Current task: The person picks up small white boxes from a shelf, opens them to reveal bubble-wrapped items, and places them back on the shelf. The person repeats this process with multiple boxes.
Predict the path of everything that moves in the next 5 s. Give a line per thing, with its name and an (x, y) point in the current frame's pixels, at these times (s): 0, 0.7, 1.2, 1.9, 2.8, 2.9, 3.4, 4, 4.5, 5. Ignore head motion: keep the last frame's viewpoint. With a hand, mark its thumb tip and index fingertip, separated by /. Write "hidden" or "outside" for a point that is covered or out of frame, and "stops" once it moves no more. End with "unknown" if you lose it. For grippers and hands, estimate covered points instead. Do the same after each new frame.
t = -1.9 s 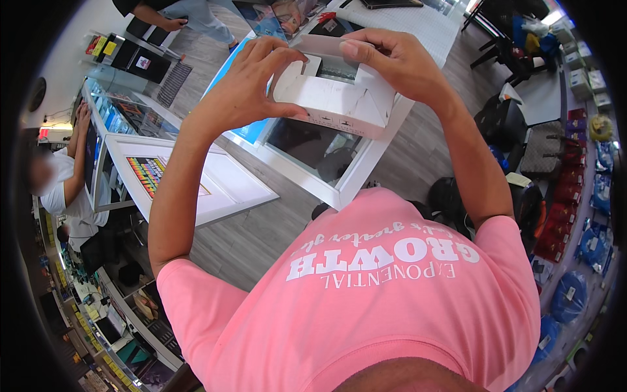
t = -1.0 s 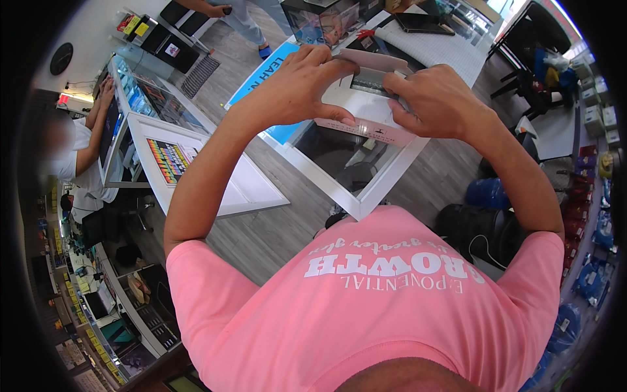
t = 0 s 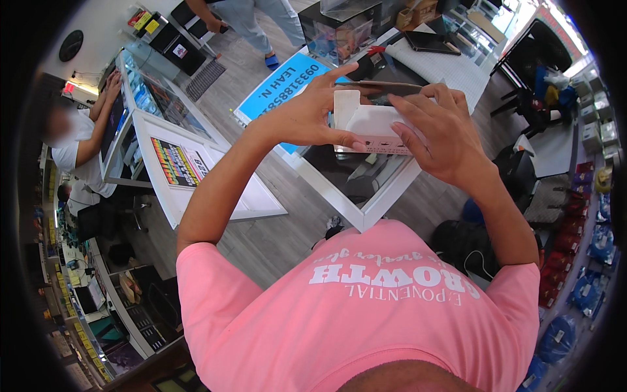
left hand: (355, 146)/(367, 101) (342, 153)/(350, 104) (342, 127)/(358, 98) (346, 95)/(374, 91) (355, 103)/(367, 57) (357, 103)/(368, 58) (365, 115)/(378, 88) (356, 98)/(357, 76) (353, 108)/(350, 83) (351, 145)/(345, 74)
right hand: (403, 125)/(398, 102) (399, 129)/(402, 114) (392, 126)/(392, 109) (428, 106)/(431, 84) (408, 113)/(413, 93) (407, 113)/(414, 90) (402, 116)/(408, 95) (411, 102)/(412, 82) (397, 109)/(400, 79) (405, 148)/(416, 73)

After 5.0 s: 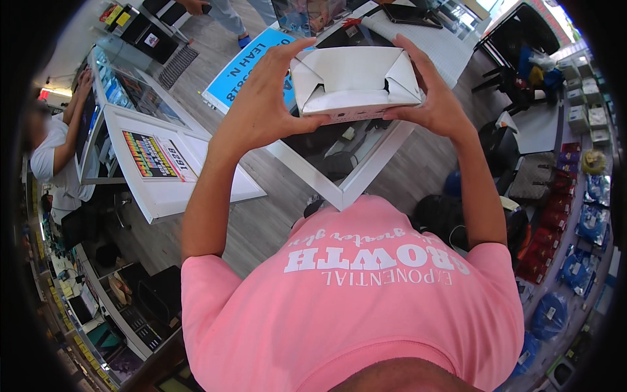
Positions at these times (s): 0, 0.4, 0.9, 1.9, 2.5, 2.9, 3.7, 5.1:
white cardboard box with yellow A14 5G label: (357, 83) (355, 91) (352, 93) (368, 90) (360, 90) (349, 92) (333, 94) (364, 92)
left hand: (324, 119)/(315, 45) (326, 125)/(314, 59) (321, 127)/(313, 97) (361, 128)/(336, 91) (351, 118)/(338, 69) (324, 124)/(319, 83) (337, 123)/(322, 91) (349, 123)/(353, 54)
right hand: (383, 121)/(393, 43) (380, 124)/(395, 53) (377, 126)/(395, 52) (379, 123)/(393, 51) (383, 122)/(395, 52) (373, 119)/(368, 81) (353, 123)/(371, 92) (392, 86)/(388, 53)

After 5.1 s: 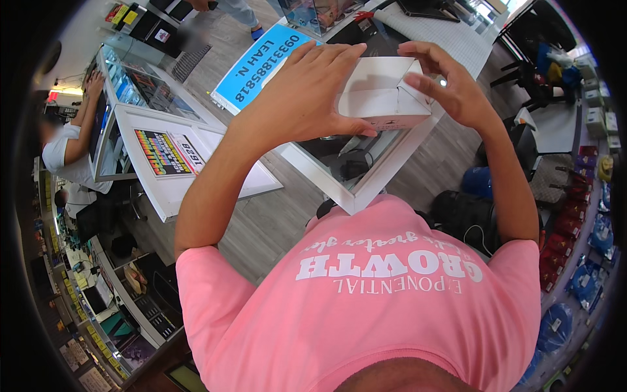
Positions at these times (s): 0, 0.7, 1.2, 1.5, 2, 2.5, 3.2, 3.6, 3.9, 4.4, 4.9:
white cardboard box with yellow A14 5G label: (378, 93) (373, 65) (375, 55) (380, 62) (388, 94) (346, 73) (369, 89) (371, 90) (374, 91) (375, 86) (375, 78)
left hand: (362, 126)/(366, 52) (369, 81)/(343, 35) (355, 48)/(355, 46) (327, 65)/(324, 50) (358, 130)/(342, 50) (374, 132)/(301, 82) (356, 112)/(363, 94) (366, 101)/(364, 89) (368, 111)/(364, 95) (345, 105)/(367, 86) (348, 97)/(368, 78)
right hand: (408, 87)/(404, 51) (419, 112)/(416, 54) (410, 58)/(389, 50) (427, 51)/(386, 52) (400, 31)/(377, 63) (384, 67)/(370, 30) (395, 117)/(399, 89) (403, 98)/(401, 83) (396, 111)/(404, 95) (407, 116)/(408, 88) (425, 87)/(409, 42)

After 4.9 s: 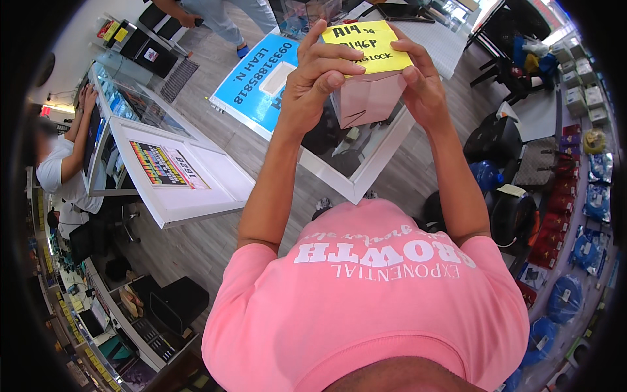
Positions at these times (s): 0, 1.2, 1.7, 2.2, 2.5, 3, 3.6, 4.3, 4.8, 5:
white cardboard box with yellow A14 5G label: (364, 71) (367, 73) (353, 98) (357, 94) (333, 74) (265, 130) (126, 276) (104, 287) (94, 268) (108, 261)
left hand: (344, 84)/(359, 70) (373, 112)/(335, 19) (343, 171)/(324, 106) (361, 135)/(323, 91) (327, 122)/(230, 73) (220, 242)/(208, 169) (149, 325)/(117, 299) (112, 312)/(102, 308) (101, 293)/(92, 268) (116, 275)/(110, 247)
right hand: (409, 73)/(391, 39) (372, 105)/(389, 37) (365, 161)/(357, 111) (386, 89)/(384, 52) (400, 83)/(364, 59) (334, 124)/(312, 89) (147, 240)/(131, 237) (112, 256)/(111, 270) (114, 266)/(110, 248) (125, 282)/(126, 250)

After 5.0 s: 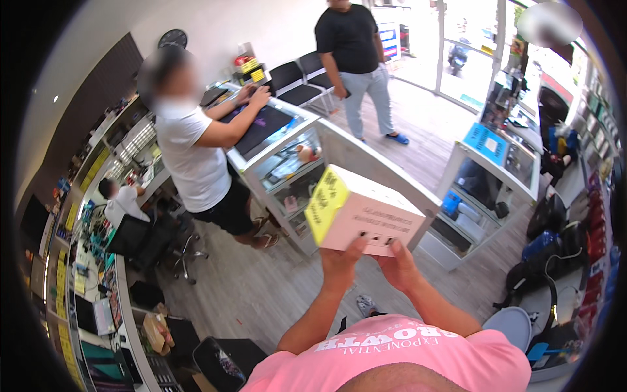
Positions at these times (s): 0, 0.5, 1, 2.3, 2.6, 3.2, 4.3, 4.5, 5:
white cardboard box with yellow A14 5G label: (364, 213) (476, 182) (519, 151) stops
strip of clear tape: hidden hidden hidden hidden hidden hidden outside outside (519, 344)
left hand: (358, 239)/(333, 212) (468, 192)/(448, 164) (515, 157)/(500, 124) (436, 266)/(425, 263) (355, 349)/(343, 349) outside outside outside (526, 338)/(527, 334)
right hand: (393, 242)/(372, 221) (486, 215)/(497, 170) (514, 177)/(518, 168) (453, 259)/(448, 262) (375, 343)/(371, 342) outside outside outside (509, 356)/(509, 353)

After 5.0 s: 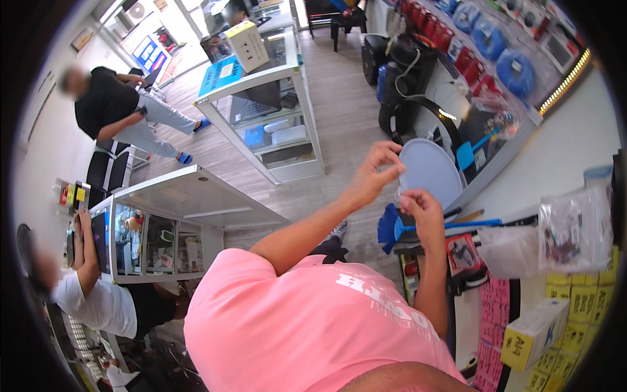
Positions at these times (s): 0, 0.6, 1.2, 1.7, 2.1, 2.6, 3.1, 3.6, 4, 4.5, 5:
white cardboard box with yellow A14 5G label: (247, 46) (247, 46) (247, 46) (247, 46) (247, 46) (246, 38) (246, 39) (240, 21) stops
strip of clear tape: (402, 181) (264, 25) (250, 9) (243, 9) (240, 31) (243, 21) (246, 11) (249, 0) (244, 0) (254, 11) (252, 21)
left hand: (400, 172)/(398, 168) (248, 31)/(247, 36) (233, 1)/(232, 7) (230, 9)/(228, 14) (228, 32)/(229, 44) (243, 32)/(231, 33) (254, 42)/(251, 36) (232, 30)/(228, 30) (239, 31)/(258, 28) (242, 32)/(262, 32) (237, 33)/(243, 37)
right hand: (404, 200)/(402, 196) (274, 20)/(269, 15) (269, 5)/(262, 20) (257, 3)/(255, 15) (250, 25)/(261, 31) outside/(247, 2) outside outside outside outside/(270, 3) (260, 7)/(272, 12)

